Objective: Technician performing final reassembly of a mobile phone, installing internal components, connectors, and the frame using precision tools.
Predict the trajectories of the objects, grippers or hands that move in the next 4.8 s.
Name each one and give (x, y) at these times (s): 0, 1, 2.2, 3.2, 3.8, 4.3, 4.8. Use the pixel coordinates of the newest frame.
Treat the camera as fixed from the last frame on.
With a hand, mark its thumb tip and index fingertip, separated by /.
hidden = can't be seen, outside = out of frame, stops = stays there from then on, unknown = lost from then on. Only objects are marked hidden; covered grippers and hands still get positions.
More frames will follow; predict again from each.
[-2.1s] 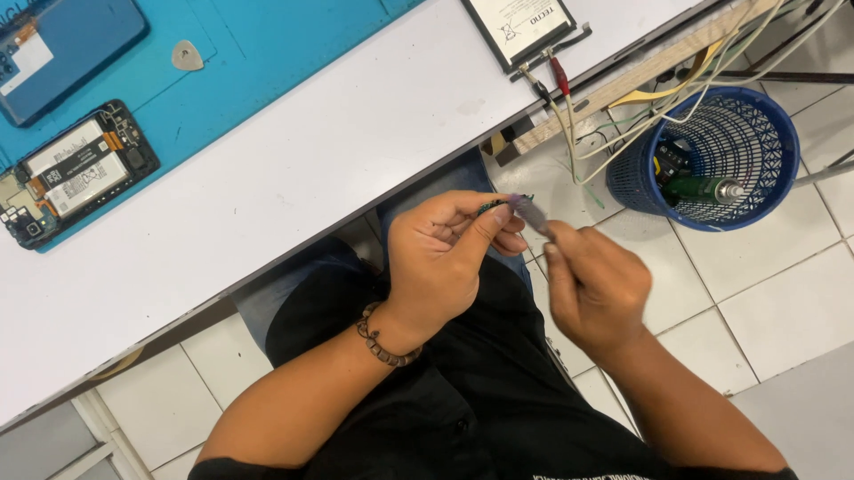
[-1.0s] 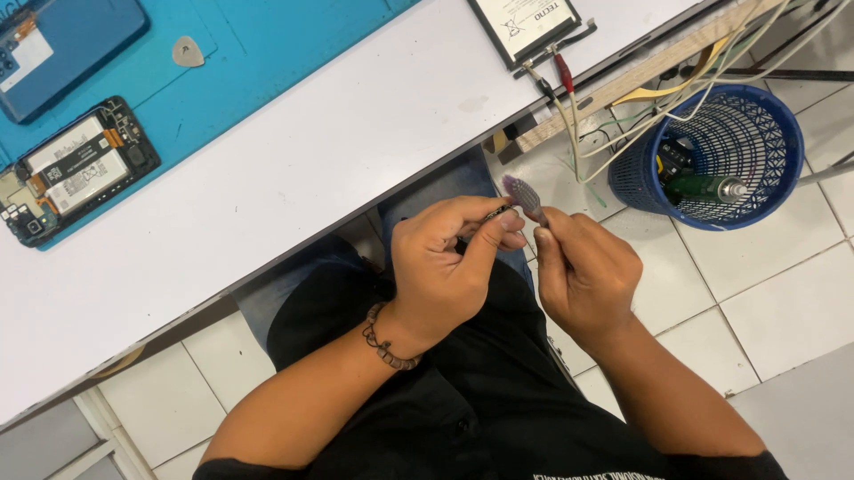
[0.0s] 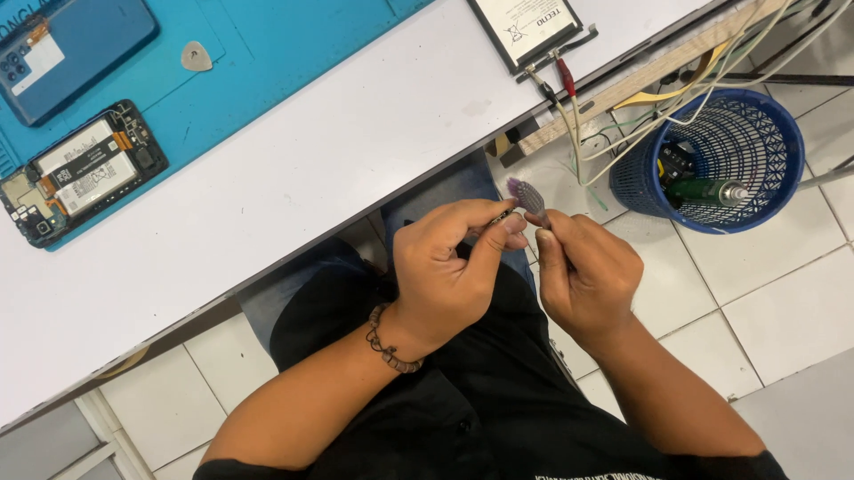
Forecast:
clear toothbrush with purple bristles: (543, 221) (543, 232) (536, 230) (528, 231) (527, 229) (529, 233) (563, 233)
small green circuit board: (499, 217) (475, 204) (499, 201) (495, 196) (495, 208) (465, 196) (467, 211)
left hand: (514, 210)/(514, 201) (466, 230)/(483, 206) (482, 215)/(502, 205) (478, 210)/(495, 198) (482, 210)/(497, 198) (455, 202)/(468, 192) (452, 212)/(458, 201)
right hand: (546, 225)/(532, 218) (546, 237)/(530, 233) (540, 236)/(524, 229) (534, 240)/(517, 233) (537, 235)/(517, 228) (532, 238)/(515, 233) (561, 237)/(536, 233)

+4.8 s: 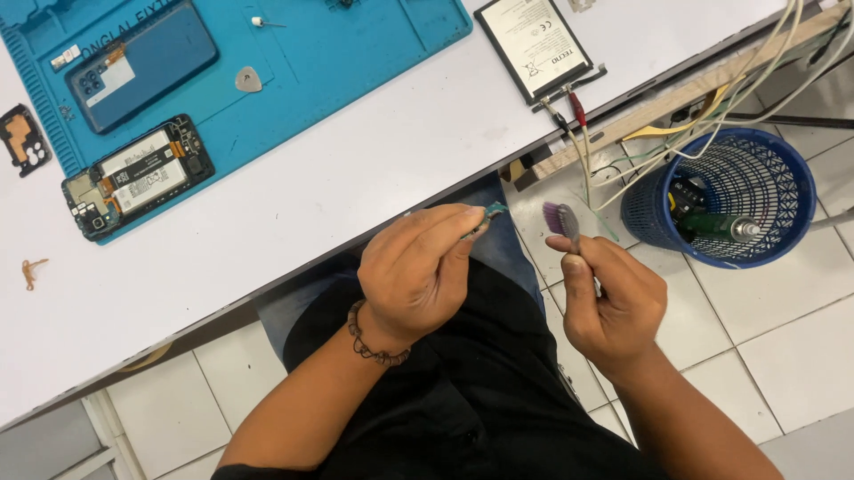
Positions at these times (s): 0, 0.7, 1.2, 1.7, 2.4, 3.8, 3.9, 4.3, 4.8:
clear toothbrush with purple bristles: (575, 245) (535, 256) (532, 250) (533, 238) (476, 140) hidden hidden hidden (390, 62)
small green circuit board: (487, 217) (484, 224) (478, 223) (475, 220) (282, 192) (181, 142) (179, 144) (192, 144) (176, 136)
gray metal opening pick: (248, 80) (248, 80) (248, 80) (248, 80) (248, 80) (215, 88) (195, 95) (204, 113) (204, 129)
left hand: (474, 218)/(480, 208) (470, 233)/(478, 228) (463, 231)/(477, 224) (457, 231)/(473, 223) (272, 207)/(272, 195) (198, 160)/(186, 150) (185, 155)/(185, 155) (212, 155)/(188, 154) (210, 165)/(173, 151)
right hand: (573, 249)/(549, 245) (535, 261)/(520, 253) (531, 261)/(514, 252) (526, 259)/(512, 248) (437, 152)/(429, 137) (233, 92)/(225, 82) (208, 103)/(197, 97) (209, 121)/(201, 105) (209, 120)/(201, 121)

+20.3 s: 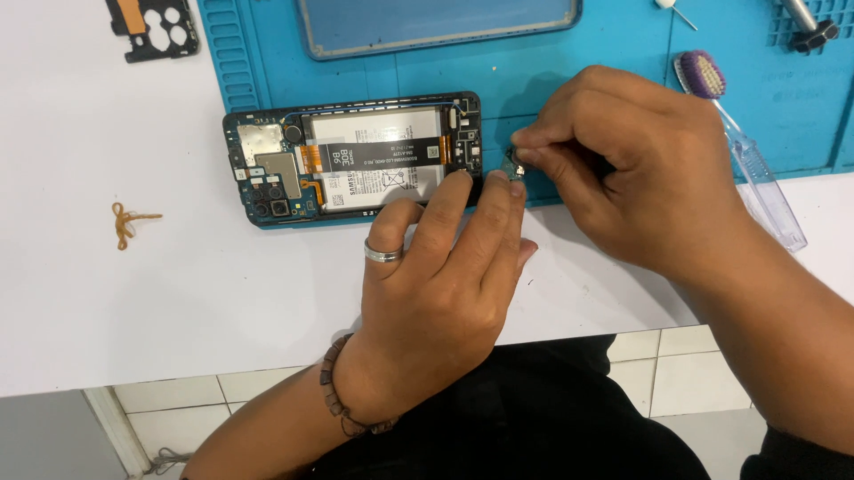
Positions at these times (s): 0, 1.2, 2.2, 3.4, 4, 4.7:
small green circuit board: (514, 167) (513, 170) (514, 165) (514, 169) (517, 166) (526, 155)
gray metal opening pick: (514, 155) (513, 157) (521, 149) (517, 155) (516, 149) (629, 109)
left hand: (534, 223)/(516, 199) (535, 223)/(517, 199) (534, 223)/(515, 198) (537, 226)/(517, 195) (536, 223)/(517, 194) (521, 200)/(525, 182)
right hand: (521, 138)/(535, 156) (518, 140)/(536, 159) (525, 136)/(536, 145) (524, 137)/(533, 151) (524, 132)/(536, 148) (649, 83)/(659, 83)

